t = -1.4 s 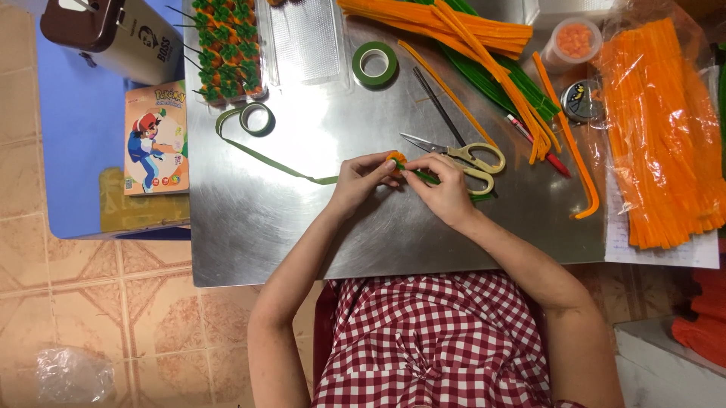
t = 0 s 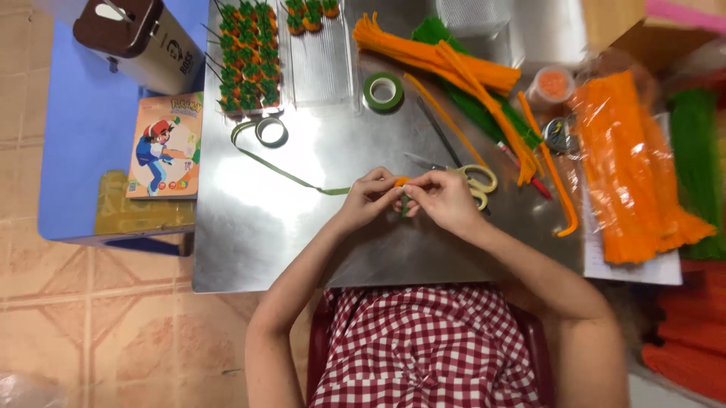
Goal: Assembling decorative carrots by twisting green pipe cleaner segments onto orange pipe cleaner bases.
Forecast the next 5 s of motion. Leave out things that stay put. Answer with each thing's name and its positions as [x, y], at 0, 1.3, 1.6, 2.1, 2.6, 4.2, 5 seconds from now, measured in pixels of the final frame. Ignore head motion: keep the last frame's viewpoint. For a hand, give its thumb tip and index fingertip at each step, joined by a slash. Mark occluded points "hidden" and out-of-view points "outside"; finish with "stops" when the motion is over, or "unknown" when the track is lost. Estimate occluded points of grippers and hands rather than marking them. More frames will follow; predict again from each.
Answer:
orange pipe cleaner carrot with green stem: [402, 184] [395, 169] [393, 169] [402, 182] [400, 180] [437, 264] [365, 258]
left hand: [402, 191]/[407, 175] [393, 176]/[390, 162] [391, 176]/[389, 161] [398, 191]/[397, 170] [393, 181]/[397, 171] outside/[394, 381] [370, 263]/[362, 243]
right hand: [411, 188]/[409, 183] [401, 179]/[405, 178] [398, 181]/[400, 180] [413, 188]/[417, 181] [408, 188]/[408, 186] [447, 253]/[451, 256] [419, 191]/[425, 175]

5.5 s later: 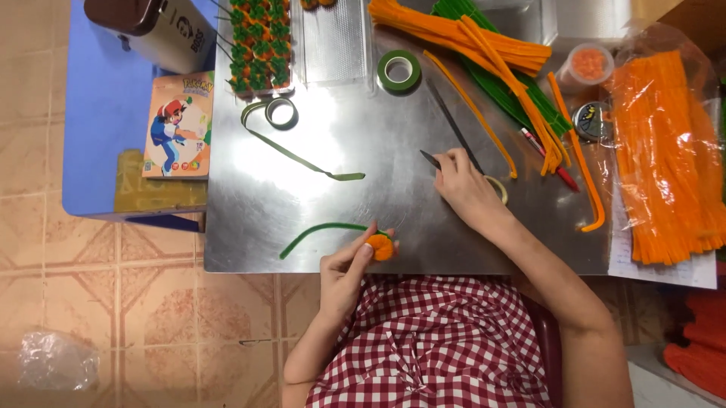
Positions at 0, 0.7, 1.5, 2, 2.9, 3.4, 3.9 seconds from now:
orange pipe cleaner carrot with green stem: [380, 246] [386, 258] [399, 264] [401, 266] [395, 256] [405, 257] [399, 252]
cream-handled scissors: [465, 179] [470, 283] [469, 275] [470, 276] [484, 277] [485, 277] [503, 278]
left hand: [369, 245]/[374, 226] [380, 262]/[380, 258] [393, 266]/[391, 274] [399, 271]/[394, 275] [391, 258]/[390, 254] [407, 262]/[405, 258] [399, 255]/[396, 253]
right hand: [440, 174]/[436, 159] [429, 292]/[431, 275] [418, 283]/[404, 248] [420, 282]/[403, 256] [423, 279]/[416, 269] [426, 281]/[423, 274] [447, 286]/[428, 268]

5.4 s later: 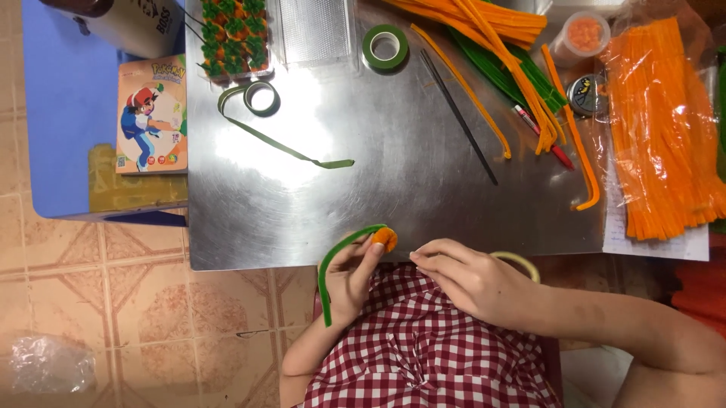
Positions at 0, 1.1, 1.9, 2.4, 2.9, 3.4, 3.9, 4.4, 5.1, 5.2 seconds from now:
orange pipe cleaner carrot with green stem: [385, 239] [393, 239] [406, 246] [364, 224] [366, 236] [362, 195] [352, 124] [399, 228] [375, 251] [373, 249]
cream-handled scissors: [476, 264] [486, 256] [473, 270] [501, 234] [466, 151] [465, 139] [469, 123] [476, 122] stops
bunch of thin dark wires: [458, 117] [458, 117] [458, 117] [458, 117] [458, 117] [458, 117] [447, 83] [460, 100] stops
single orange pipe cleaner with small hook: [467, 88] [467, 88] [467, 88] [467, 88] [467, 88] [467, 88] [452, 78] [457, 75] stops
left hand: [382, 244]/[379, 240] [387, 247]/[389, 243] [406, 256]/[403, 259] [357, 221]/[364, 213] [355, 226]/[376, 216] [359, 198]/[368, 191] [352, 122]/[352, 128] [396, 234]/[405, 229] [371, 250]/[381, 237] [365, 244]/[374, 232]
right hand: [431, 270]/[414, 259] [452, 269]/[424, 253] [431, 275]/[415, 255] [448, 229]/[436, 220] [430, 137]/[426, 134] [433, 121]/[430, 117] [448, 118]/[441, 104] [411, 243]/[406, 216] [471, 191]/[468, 193] [480, 172]/[480, 165]

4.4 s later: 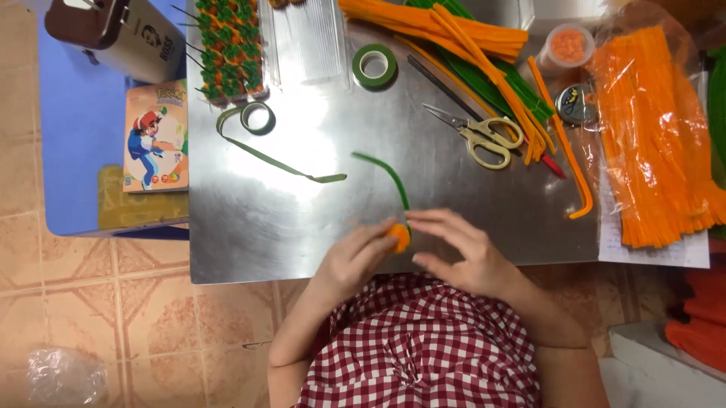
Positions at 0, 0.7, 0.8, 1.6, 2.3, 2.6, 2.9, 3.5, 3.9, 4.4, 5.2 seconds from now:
orange pipe cleaner carrot with green stem: [398, 236] [376, 260] [373, 258] [363, 249] [373, 278] [382, 286] [387, 287] [387, 280] [386, 277] [391, 273] [395, 270]
cream-handled scissors: [472, 129] [472, 129] [472, 129] [451, 140] [459, 307] [445, 312] [451, 314] [450, 310] [456, 306] [453, 310] [471, 307]
left hand: [395, 242]/[403, 237] [371, 258]/[381, 246] [365, 253]/[375, 240] [364, 254]/[363, 230] [382, 297]/[368, 253] [386, 300]/[376, 261] [381, 299]/[381, 271] [383, 288]/[383, 271] [375, 282]/[380, 268] [390, 282]/[386, 267] [398, 274]/[389, 263]
right hand: [410, 251]/[404, 225] [469, 199]/[466, 200] [479, 180]/[478, 173] [425, 141]/[424, 126] [425, 306]/[406, 258] [411, 308]/[390, 272] [417, 307]/[393, 280] [409, 300]/[387, 275] [413, 297]/[391, 270] [409, 292]/[398, 259] [412, 282]/[419, 292]

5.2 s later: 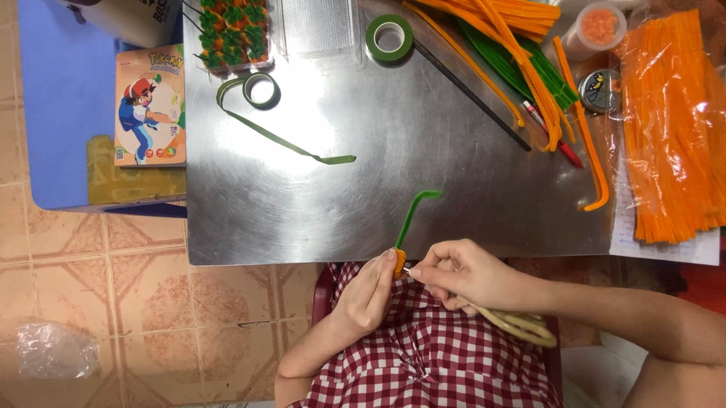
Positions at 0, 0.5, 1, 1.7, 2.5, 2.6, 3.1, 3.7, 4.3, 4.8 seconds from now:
orange pipe cleaner carrot with green stem: [398, 263] [374, 249] [377, 269] [370, 247] [380, 173] [382, 157] [392, 136] [387, 141] [382, 144] [391, 145]
cream-handled scissors: [474, 304] [485, 277] [480, 179] [453, 132] [442, 122] stops
left hand: [400, 267]/[392, 256] [375, 260]/[372, 234] [369, 272]/[383, 260] [351, 232]/[370, 243] [378, 161]/[382, 169] [383, 140]/[385, 155] [388, 132]/[393, 142] [388, 141]/[392, 136] [384, 147]/[386, 137] [394, 150]/[393, 138]
right hand: [414, 275]/[421, 286] [440, 276]/[428, 263] [442, 168]/[448, 165] [416, 118]/[416, 113] [401, 113]/[405, 106] [401, 114]/[401, 110] [395, 140]/[397, 128] [391, 142]/[395, 134] [391, 143]/[391, 137] [398, 146]/[400, 143]

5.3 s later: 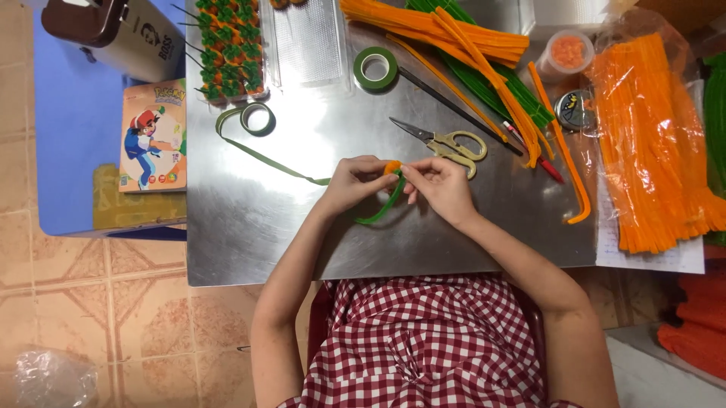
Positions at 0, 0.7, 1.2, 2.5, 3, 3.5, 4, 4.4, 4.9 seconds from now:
orange pipe cleaner carrot with green stem: [394, 169] [399, 191] [413, 181] [412, 182] [403, 171] [405, 178] [408, 178] [406, 178] [406, 172]
left hand: [398, 179]/[397, 162] [403, 202]/[410, 191] [412, 190]/[417, 175] [414, 194]/[418, 176] [405, 176]/[405, 162] [411, 183]/[412, 171] [405, 170]/[411, 174] [403, 171]/[408, 179] [405, 175]/[411, 161]
right hand: [402, 169]/[404, 166] [416, 196]/[410, 190] [425, 191]/[427, 192] [421, 186]/[422, 178] [406, 190]/[410, 169] [413, 181]/[409, 181] [399, 186]/[409, 167] [403, 185]/[402, 184] [412, 182]/[405, 177]

